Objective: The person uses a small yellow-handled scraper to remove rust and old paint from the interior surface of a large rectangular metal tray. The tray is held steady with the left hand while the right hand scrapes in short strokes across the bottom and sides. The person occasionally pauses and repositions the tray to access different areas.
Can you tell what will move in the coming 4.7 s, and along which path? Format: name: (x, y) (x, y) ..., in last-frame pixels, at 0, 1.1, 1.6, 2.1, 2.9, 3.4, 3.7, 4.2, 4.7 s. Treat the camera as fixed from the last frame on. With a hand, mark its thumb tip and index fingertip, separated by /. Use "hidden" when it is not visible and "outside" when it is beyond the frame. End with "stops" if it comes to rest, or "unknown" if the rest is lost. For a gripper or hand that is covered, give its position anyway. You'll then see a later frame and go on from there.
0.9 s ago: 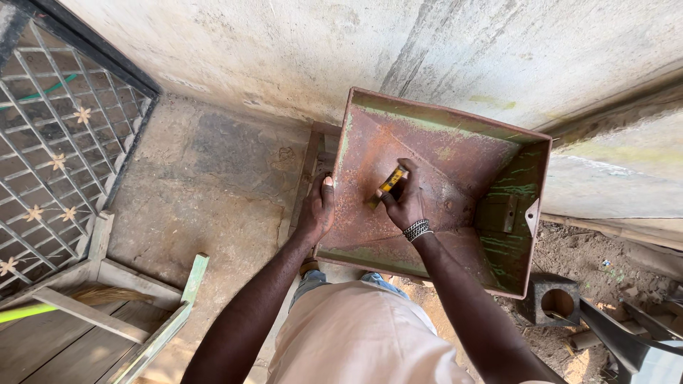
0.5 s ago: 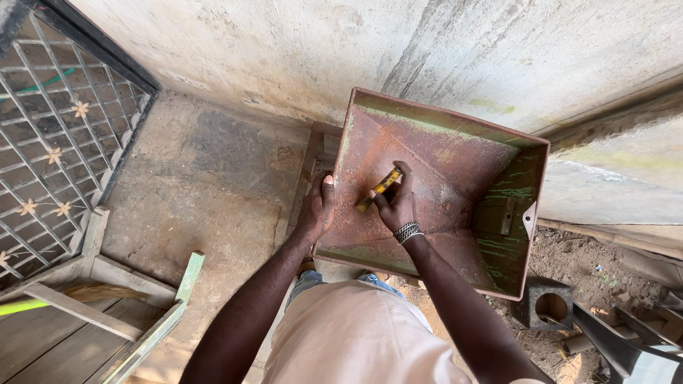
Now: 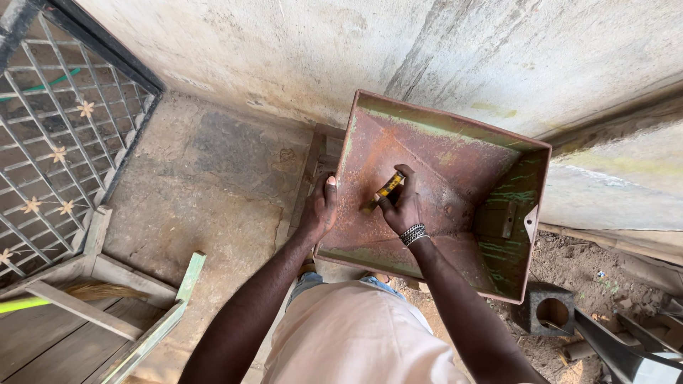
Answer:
yellow-handled scraper: (386, 188) (402, 171) (391, 176) (393, 176) (399, 179) (404, 179) (402, 185) (373, 200) (373, 193)
right hand: (382, 194)/(405, 167) (389, 176)/(414, 150) (384, 180)/(405, 152) (389, 180)/(410, 153) (393, 181)/(418, 159) (395, 182)/(418, 159) (396, 187)/(417, 163) (366, 205)/(379, 176) (361, 204)/(375, 176)

